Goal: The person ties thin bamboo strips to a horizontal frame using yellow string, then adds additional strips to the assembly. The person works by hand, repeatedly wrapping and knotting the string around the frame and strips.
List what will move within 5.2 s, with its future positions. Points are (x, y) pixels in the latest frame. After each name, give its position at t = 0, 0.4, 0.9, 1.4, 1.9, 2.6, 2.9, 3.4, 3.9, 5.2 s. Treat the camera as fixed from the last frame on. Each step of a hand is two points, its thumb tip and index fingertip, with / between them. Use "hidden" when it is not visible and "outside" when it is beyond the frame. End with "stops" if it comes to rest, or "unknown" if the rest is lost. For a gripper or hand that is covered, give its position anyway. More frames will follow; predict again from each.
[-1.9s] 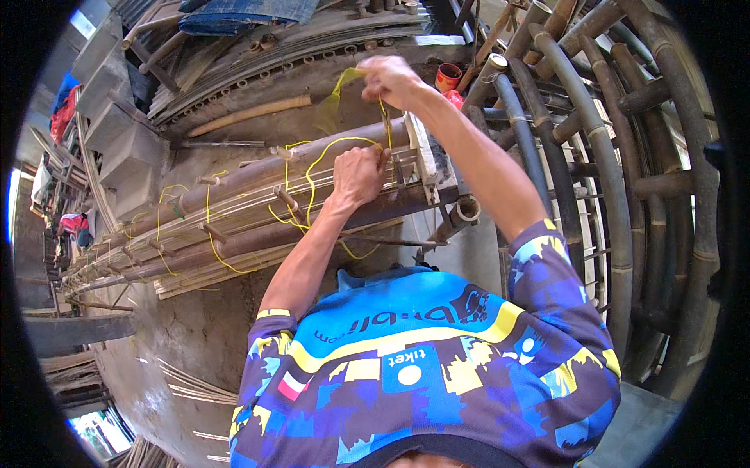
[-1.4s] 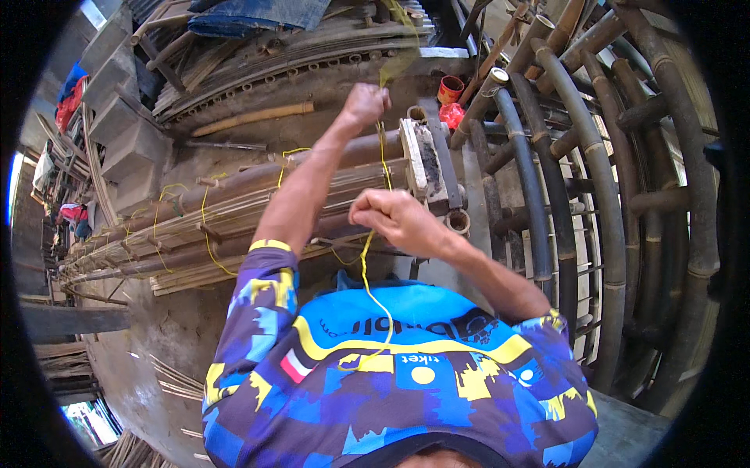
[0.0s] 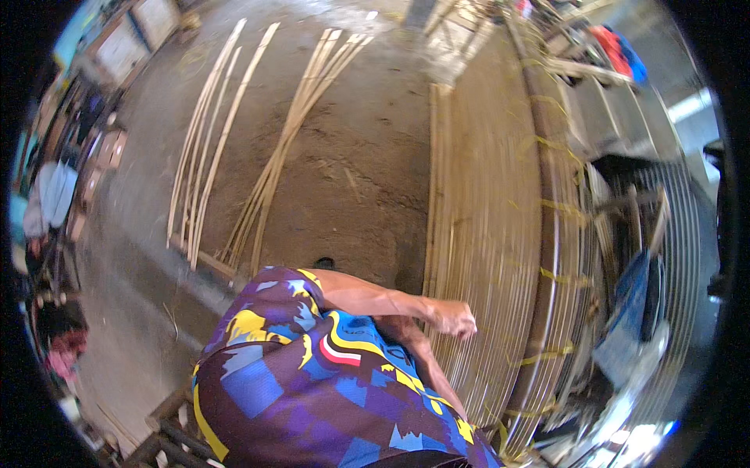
long thin bamboo strip: (230, 123) (230, 123) (230, 123) (230, 123) (230, 123) (230, 123) (230, 123) (230, 123) (230, 123) (219, 144)
left hand: (472, 339)/(461, 347) (343, 203)/(340, 213) (264, 202)/(265, 209) (213, 211)/(218, 215) (168, 239)/(172, 243) (147, 259)/(146, 258) (138, 269)/(138, 267) (141, 279)/(143, 278) (143, 279)/(143, 277) (201, 250)/(196, 242)
right hand: (377, 315)/(378, 308) (377, 276)/(380, 275) (366, 188)/(371, 189) (311, 178)/(313, 181) (238, 209)/(242, 211) (199, 326)/(204, 327) (190, 323)/(195, 323) (189, 334)/(193, 337) (184, 320)/(190, 320) (239, 280)/(242, 278)

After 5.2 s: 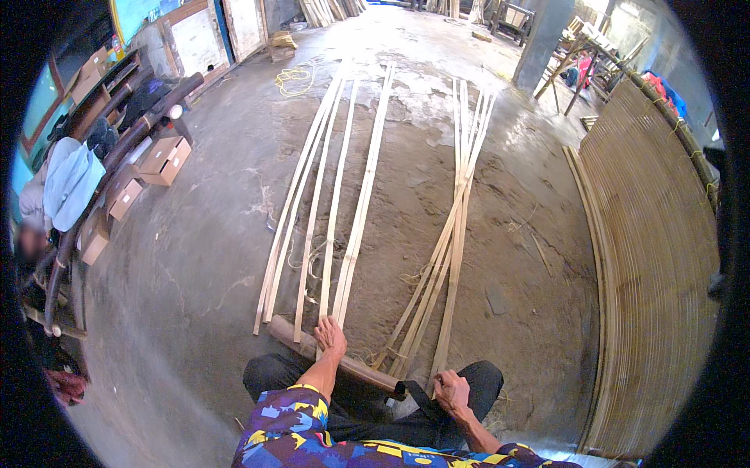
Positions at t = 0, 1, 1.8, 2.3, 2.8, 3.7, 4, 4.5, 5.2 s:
long thin bamboo strip: (367, 187) (387, 219) (620, 124) hidden (719, 236) (719, 244) hidden hidden hidden
left hand: (337, 332)/(329, 318) (377, 334)/(373, 334) (632, 360)/(618, 345) unknown
right hand: (436, 382)/(439, 379) (372, 355)/(373, 358) (672, 200)/(668, 199) unknown

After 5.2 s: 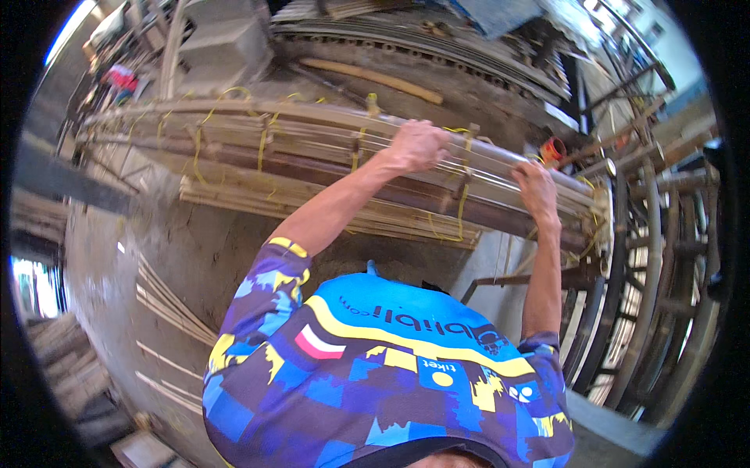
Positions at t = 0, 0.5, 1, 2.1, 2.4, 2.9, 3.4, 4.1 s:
long thin bamboo strip: (352, 121) (317, 115) (317, 118) (473, 154) stops
yellow string: (528, 231) (528, 231) (528, 231) (528, 231) (528, 231) (528, 231) (528, 231) (548, 195)
yellow string: (464, 187) (464, 187) (464, 187) (467, 141) (464, 154) (452, 158) (478, 196) (451, 165)
left hand: (445, 156)/(443, 146) (452, 149)/(449, 142) (446, 148)/(450, 143) (459, 143)/(443, 147) (484, 100)/(477, 114) (473, 91)/(466, 97) (517, 145)/(515, 142) (535, 174)/(534, 167)
right hand: (515, 173)/(518, 170) (519, 171)/(521, 164) (516, 163)/(518, 161) (464, 99)/(462, 112) (426, 204)/(428, 203) (436, 224)/(443, 225) (498, 221)/(499, 215) (540, 206)/(541, 213)

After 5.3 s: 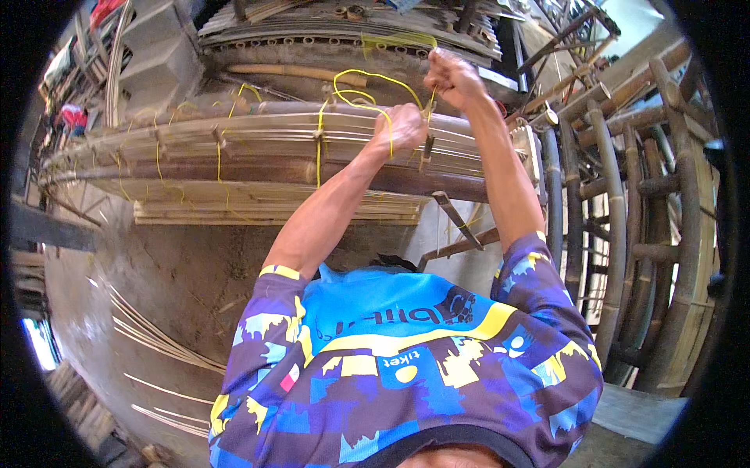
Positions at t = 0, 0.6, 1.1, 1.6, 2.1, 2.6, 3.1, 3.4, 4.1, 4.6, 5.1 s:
yellow string: (511, 177) (511, 177) (512, 159) (513, 144) (497, 134) (502, 159) (508, 162) stops
yellow string: (427, 117) (434, 141) stops
yellow string: (220, 146) (220, 146) (220, 146) (220, 146) (220, 146) (220, 146) (220, 146) (241, 140) (236, 108) (238, 132) (230, 130)
yellow string: (159, 152) (159, 152) (159, 152) (159, 152) (159, 152) (159, 152) (159, 152) (159, 152) (159, 152) (159, 152) (161, 103)
left hand: (422, 124)/(412, 127) (441, 94)/(426, 90) (481, 159)/(482, 153) (510, 155)/(492, 159) (498, 153)/(485, 152) (500, 113)/(495, 117) (341, 48)/(336, 36) (248, 127)/(248, 120) (261, 120)/(259, 123) (288, 88)/(283, 95) (198, 118)/(205, 121)
right hand: (430, 67)/(425, 73) (459, 187)/(463, 182) (539, 150)/(524, 167) (510, 78)/(511, 100) (488, 110)/(493, 117) (478, 202)/(483, 204) (315, 223)/(318, 215) (243, 156)/(251, 164) (254, 62)/(250, 72) (194, 184)/(204, 181) (181, 100)/(177, 110)

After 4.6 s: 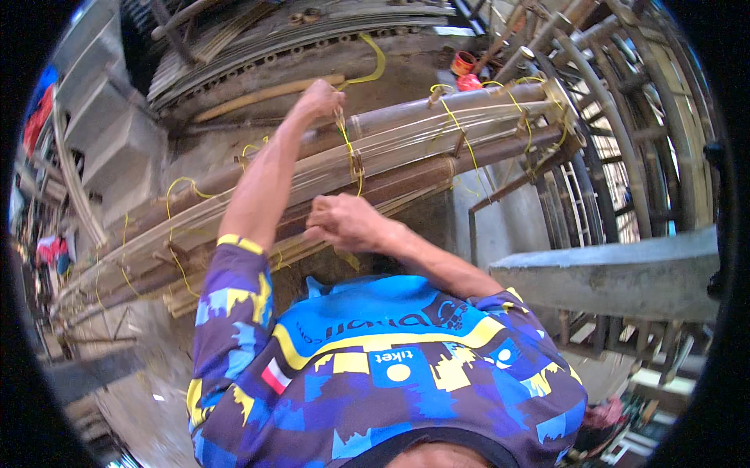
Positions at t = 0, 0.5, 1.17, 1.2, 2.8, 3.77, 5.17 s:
yellow string: (246, 158) (221, 159) (281, 162) (282, 160) (331, 170) hidden (349, 170)
yellow string: (171, 228) (171, 228) (171, 228) (171, 228) (171, 228) (219, 172) (244, 203)
left hand: (342, 102)/(337, 110) (253, 166)/(262, 168) (286, 117)/(290, 117) (288, 102)/(293, 101) (304, 126)/(303, 122) (248, 162)/(251, 155) (225, 150)/(231, 154)
right hand: (313, 235)/(319, 227) (233, 151)/(235, 164) (262, 229)/(261, 225) (265, 231)/(263, 226) (306, 248)/(305, 246) (169, 143)/(183, 144) (196, 276)/(201, 279)

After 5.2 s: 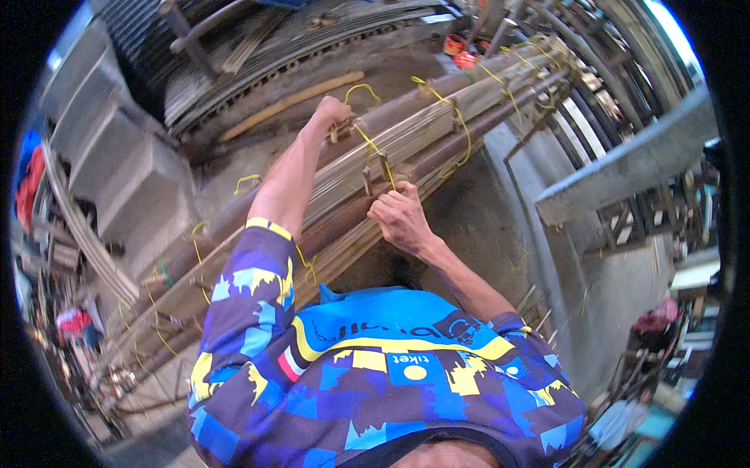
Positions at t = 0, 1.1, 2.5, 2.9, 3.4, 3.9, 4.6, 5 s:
yellow string: (375, 152) (363, 165) stops
yellow string: (248, 185) (268, 214) (256, 212) (257, 206) (259, 251) (199, 212) (224, 245) (226, 240)
left hand: (349, 105)/(354, 108) (248, 208)/(244, 201) (240, 153)/(244, 154) (252, 145)/(252, 147) (244, 245)/(239, 246) (232, 229)/(231, 233) (205, 188)/(212, 190) (206, 164)/(214, 166)
right hand: (370, 215)/(376, 216) (291, 255)/(298, 249) (270, 271)/(277, 265) (267, 275)/(266, 266) (257, 272)/(265, 260) (174, 192)/(170, 185) (240, 311)/(240, 307) (241, 314)/(237, 311)

